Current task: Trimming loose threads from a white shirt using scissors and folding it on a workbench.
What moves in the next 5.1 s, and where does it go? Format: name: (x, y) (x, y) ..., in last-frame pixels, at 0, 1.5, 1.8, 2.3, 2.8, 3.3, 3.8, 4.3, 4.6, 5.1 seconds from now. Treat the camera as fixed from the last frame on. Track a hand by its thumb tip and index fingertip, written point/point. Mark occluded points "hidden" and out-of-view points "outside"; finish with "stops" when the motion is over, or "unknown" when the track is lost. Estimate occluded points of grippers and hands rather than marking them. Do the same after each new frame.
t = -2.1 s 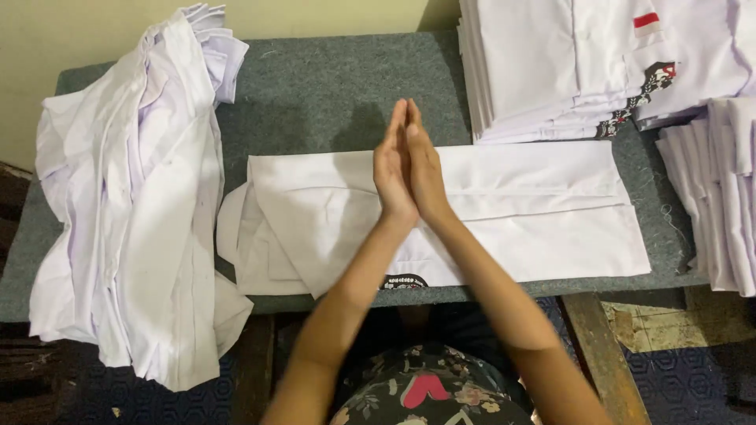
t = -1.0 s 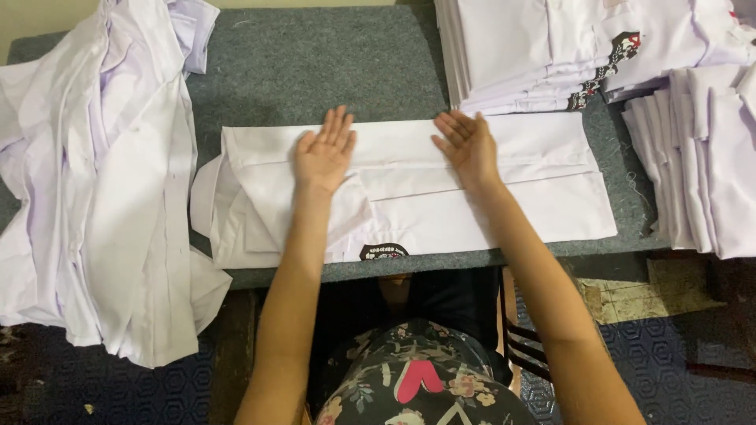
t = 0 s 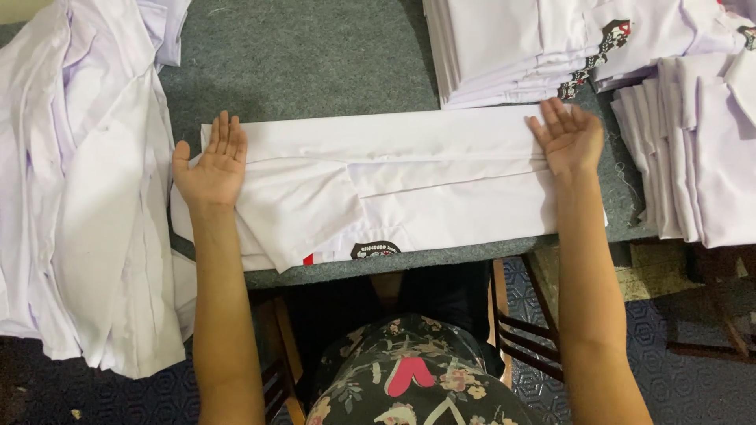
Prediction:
left hand: (183, 143)/(215, 122) (201, 156)/(227, 138) (185, 156)/(213, 132) (192, 147)/(226, 120) (181, 135)/(217, 114) (248, 154)/(247, 155) (244, 137)/(240, 148) (241, 150)/(239, 166) (240, 154)/(235, 171) (243, 158)/(235, 173)
right hand: (582, 114)/(568, 109) (577, 127)/(552, 113) (585, 118)/(599, 107) (293, 273)/(269, 231) (273, 219)/(278, 220) (339, 79)/(324, 111) (336, 138)/(340, 115) (337, 134)/(337, 123) (332, 134)/(339, 125) (330, 136)/(340, 136)

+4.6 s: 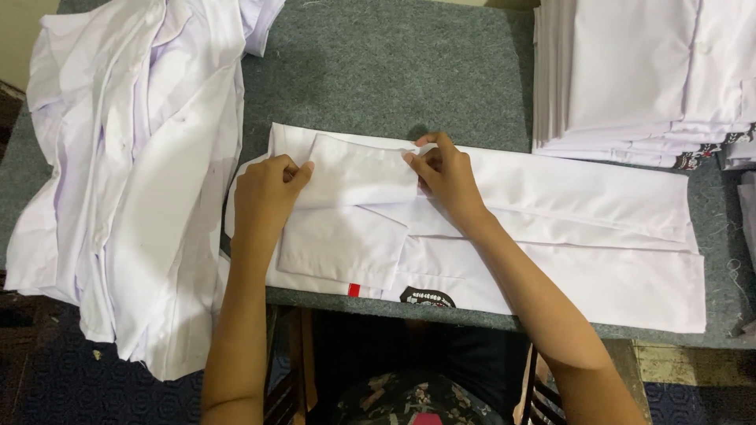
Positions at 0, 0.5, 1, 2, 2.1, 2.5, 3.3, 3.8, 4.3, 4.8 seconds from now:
left hand: (309, 164)/(299, 179) (310, 168)/(298, 181) (356, 176)/(360, 156) (374, 193)/(360, 155) (375, 194)/(360, 155) (376, 195)/(361, 155) (383, 198)/(360, 154) (366, 187)/(360, 154) (368, 192)/(360, 156) (370, 193)/(360, 154)
right hand: (408, 159)/(417, 150) (405, 161)/(415, 162) (411, 164)/(414, 165) (383, 201)/(371, 172) (383, 213)/(371, 183) (389, 195)/(385, 189) (405, 178)/(414, 153) (402, 195)/(396, 172) (374, 177)/(376, 152) (401, 186)/(398, 154)

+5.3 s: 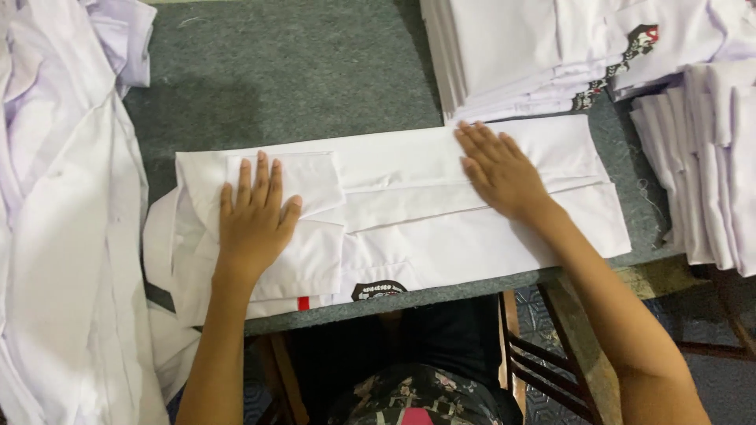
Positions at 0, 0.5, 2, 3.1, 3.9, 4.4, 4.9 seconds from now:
white shirt with black badge: (392, 217) (392, 217) (392, 217) (392, 217) (399, 210) (402, 210) (375, 210)
left hand: (299, 201)/(278, 166) (297, 200)/(277, 164) (296, 201)/(276, 164) (396, 196)/(410, 185) (548, 147)/(559, 119) (567, 141)/(571, 129) (516, 122)/(526, 133)
right hand: (460, 163)/(453, 135) (541, 144)/(555, 127) (483, 211)/(485, 176) (563, 266)/(630, 263) (545, 264)/(606, 261) (553, 264)/(578, 261) (523, 264)/(539, 249)

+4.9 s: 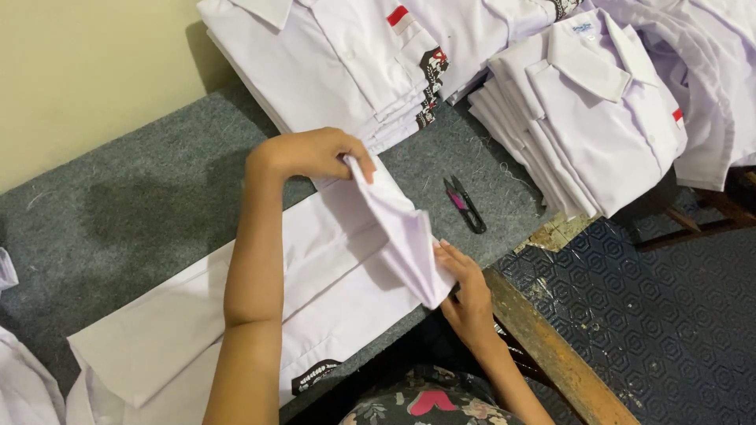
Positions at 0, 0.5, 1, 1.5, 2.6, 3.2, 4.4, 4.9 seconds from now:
left hand: (357, 174)/(373, 177) (327, 193)/(348, 189) (370, 185)/(371, 186) (387, 221)/(407, 198) (374, 256)/(393, 221) (389, 184)/(389, 181) (321, 197)/(319, 210) (323, 195)/(319, 206)
right hand: (431, 283)/(437, 264) (420, 291)/(405, 271) (417, 296)/(401, 273) (429, 257)/(413, 247) (409, 207)/(414, 207) (407, 209)/(412, 213) (345, 239)/(342, 218) (379, 194)/(382, 195)

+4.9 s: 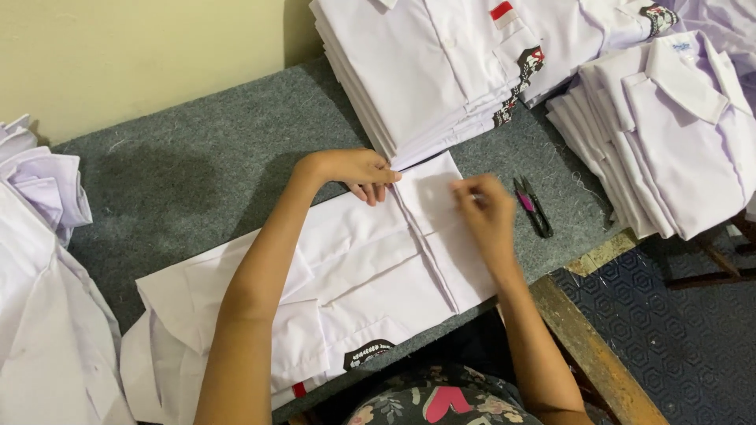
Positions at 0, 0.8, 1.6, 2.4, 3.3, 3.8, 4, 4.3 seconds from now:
left hand: (398, 181)/(387, 192) (410, 179)/(385, 192) (408, 181)/(392, 188) (464, 216)/(478, 180) (462, 227)/(475, 193) (459, 228)/(468, 187) stops
right hand: (453, 188)/(454, 189) (394, 196)/(408, 198) (515, 201)/(519, 188) (423, 277)/(434, 240) (476, 235)/(479, 218) (462, 242)/(467, 212) (461, 251)/(473, 216) (438, 327)/(469, 247)

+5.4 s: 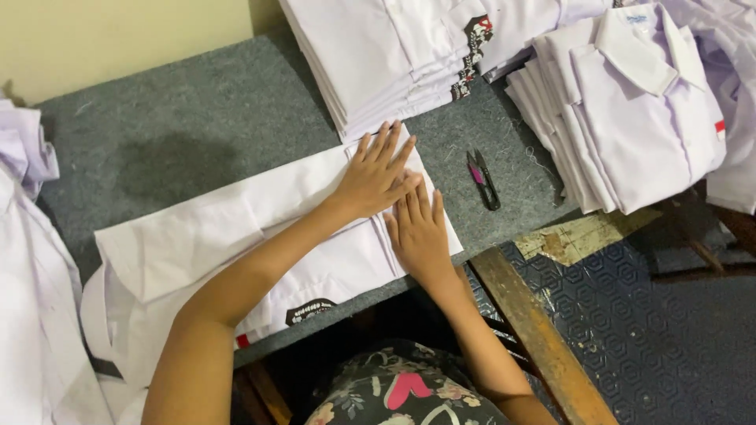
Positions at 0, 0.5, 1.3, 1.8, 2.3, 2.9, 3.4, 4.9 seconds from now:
left hand: (418, 181)/(415, 138) (418, 181)/(416, 141) (411, 176)/(416, 143) (402, 176)/(415, 153) (408, 195)/(409, 161) (446, 219)/(427, 176) (448, 216)/(424, 178) (449, 292)/(455, 269)
right hand: (384, 218)/(395, 183) (385, 306)/(386, 310) (334, 342)/(324, 332) (347, 312)/(353, 274) (429, 209)/(416, 196) (448, 177)/(439, 166) (446, 177)/(441, 164) (374, 199)/(363, 194)

